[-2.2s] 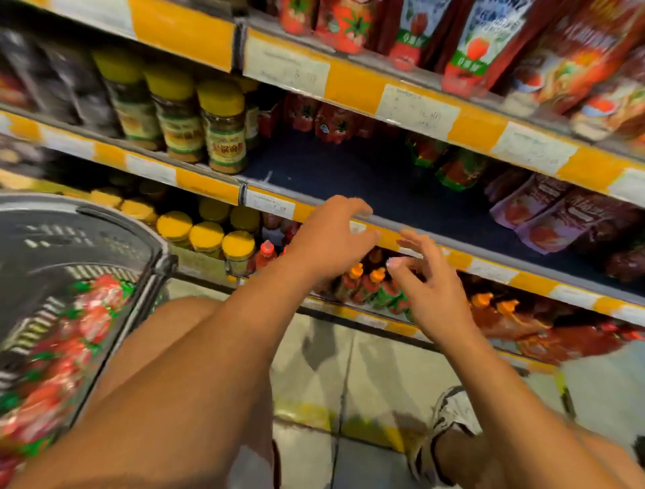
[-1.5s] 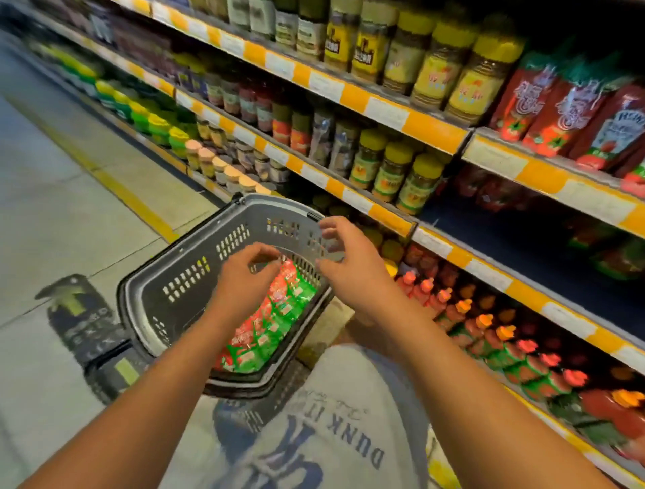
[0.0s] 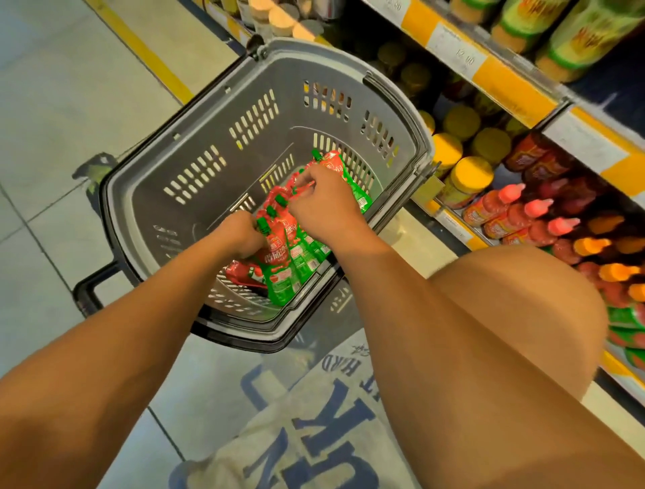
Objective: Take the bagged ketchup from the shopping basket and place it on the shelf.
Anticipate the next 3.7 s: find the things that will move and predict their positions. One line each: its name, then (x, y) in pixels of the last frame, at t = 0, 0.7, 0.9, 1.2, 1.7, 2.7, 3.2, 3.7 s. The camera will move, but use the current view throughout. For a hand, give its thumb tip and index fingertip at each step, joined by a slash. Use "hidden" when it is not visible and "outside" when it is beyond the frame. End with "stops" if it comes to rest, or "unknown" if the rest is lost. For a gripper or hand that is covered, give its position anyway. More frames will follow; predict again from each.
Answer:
red and green ketchup pouch: (307, 207) (297, 156) (309, 148) (323, 139) (327, 137) (336, 135) (401, 146) outside
red and green ketchup pouch: (278, 260) (278, 260) (278, 260) (289, 239) (301, 225) (307, 228) (297, 209) hidden
left hand: (265, 244)/(256, 244) (245, 128)/(270, 152) (279, 218)/(280, 222) (296, 259)/(290, 265) (307, 253)/(300, 251) (314, 260)/(304, 257) (307, 224)/(301, 221) (578, 86)/(556, 68)
right hand: (299, 207)/(294, 189) (293, 193)/(303, 177) (299, 187)/(308, 173) (305, 180)/(313, 171) (305, 175)/(316, 165) (312, 173)/(322, 163) (370, 156)/(390, 134) outside

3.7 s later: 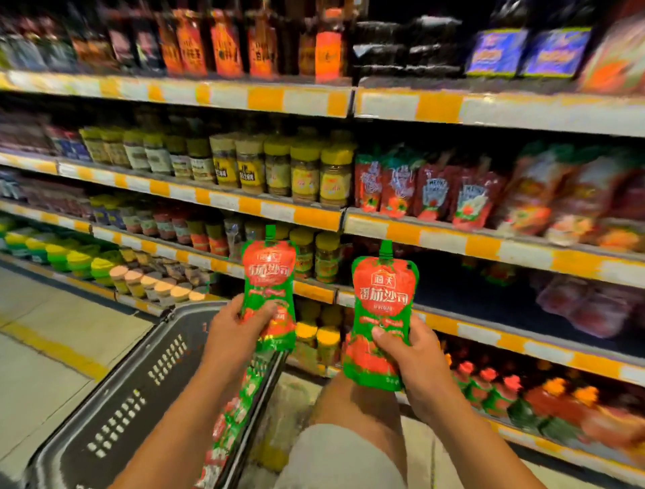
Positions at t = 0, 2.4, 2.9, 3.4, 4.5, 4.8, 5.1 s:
red and green ketchup pouch: (381, 321) (538, 287) (530, 278) (523, 270) (505, 269) stops
red and green ketchup pouch: (269, 292) (463, 286) (452, 284) (441, 282) (479, 293) (496, 290) (497, 279)
left hand: (277, 306)/(273, 302) (447, 283)/(445, 278) unknown
right hand: (372, 335)/(374, 319) (552, 326)/(547, 321) unknown

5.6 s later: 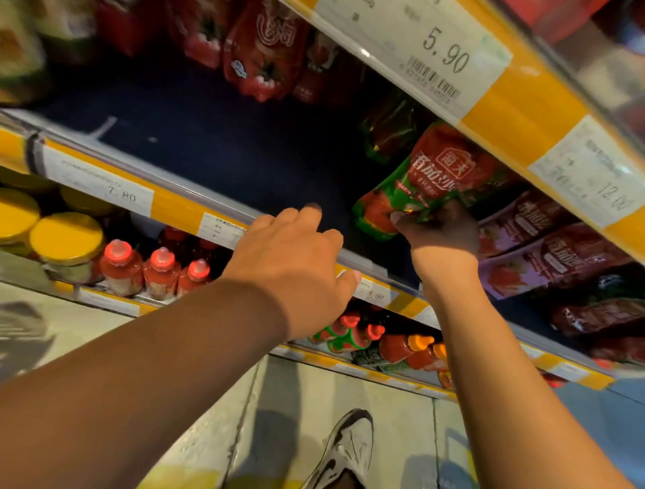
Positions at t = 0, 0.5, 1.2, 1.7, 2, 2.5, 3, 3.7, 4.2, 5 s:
red and green ketchup pouch: (421, 184) (416, 151) (407, 151) (397, 163) stops
left hand: (361, 264)/(341, 235) (359, 263)/(339, 236) (359, 261)/(339, 242) (351, 270)/(330, 247) (265, 275)/(246, 256) unknown
right hand: (390, 209)/(412, 201) (404, 173)/(432, 155) (398, 164)/(411, 160) (391, 234)/(402, 233) (336, 311)/(349, 261) unknown

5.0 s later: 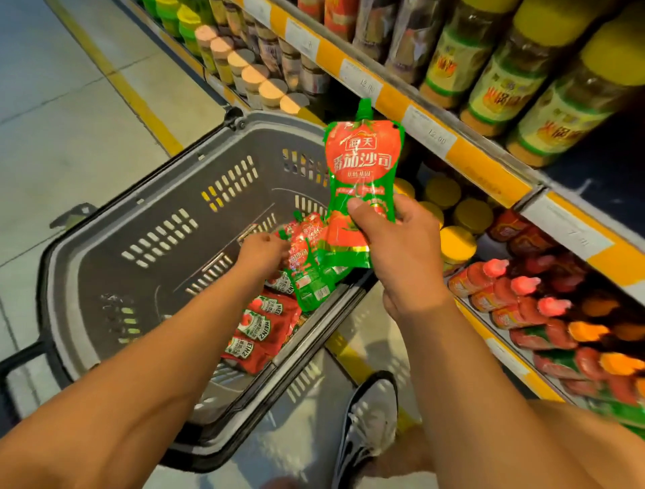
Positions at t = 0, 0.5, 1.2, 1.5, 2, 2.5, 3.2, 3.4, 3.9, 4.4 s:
red and green ketchup pouch: (360, 192) (387, 186) (386, 192) (382, 190) (424, 205) outside outside outside outside outside
red and green ketchup pouch: (304, 270) (304, 265) (277, 289) (281, 290) (230, 237) (447, 211) outside outside outside outside
left hand: (288, 247)/(288, 251) (323, 252)/(302, 270) (277, 292)/(280, 289) (291, 290)/(283, 294) (242, 230)/(242, 225) (476, 226)/(433, 158) outside outside outside outside
right hand: (350, 202)/(353, 204) (379, 198)/(382, 206) (379, 204)/(380, 209) (376, 202)/(377, 205) (415, 220)/(416, 213) outside outside outside outside outside

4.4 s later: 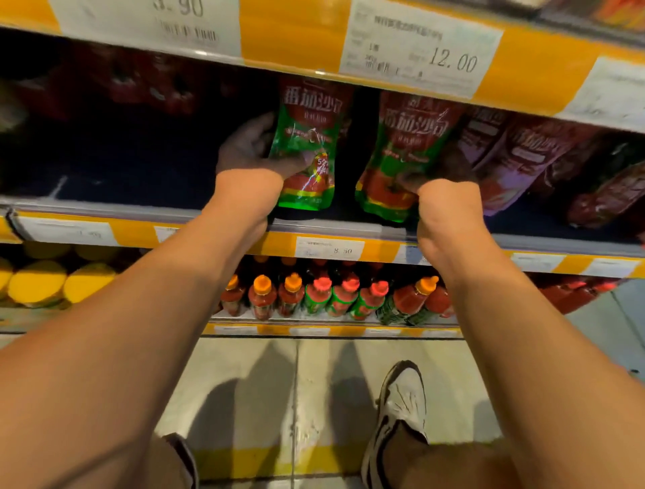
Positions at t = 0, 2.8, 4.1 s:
red and green ketchup pouch: (405, 153) (402, 132) hidden
red and green ketchup pouch: (307, 143) (335, 122) hidden
left hand: (315, 161)/(285, 117) (331, 154)/(302, 109) outside
right hand: (406, 195)/(416, 176) (401, 208)/(398, 198) unknown

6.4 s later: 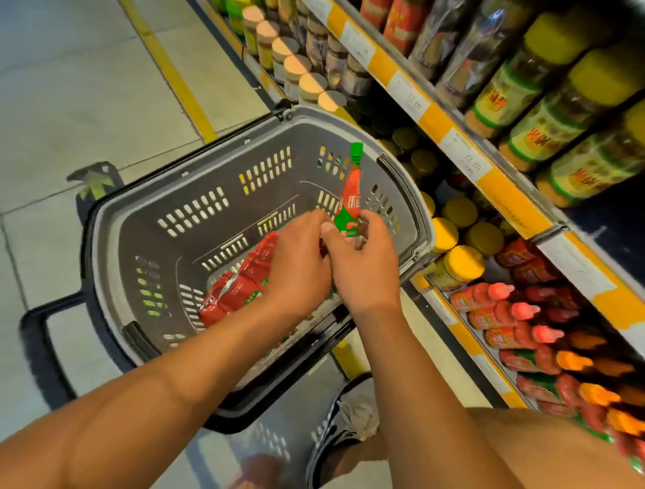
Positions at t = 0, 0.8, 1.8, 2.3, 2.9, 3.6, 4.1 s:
red and green ketchup pouch: (349, 207) (396, 231) (454, 269) (630, 436) outside outside outside
red Heinz ketchup pouch: hidden (266, 309) (261, 298) (328, 229) outside outside outside
left hand: (329, 243)/(333, 233) (255, 306)/(274, 291) (254, 307)/(252, 291) (341, 250)/(339, 229) outside outside outside
right hand: (326, 221)/(344, 210) (378, 226)/(390, 220) (438, 260)/(454, 253) (639, 413)/(636, 391) outside outside outside

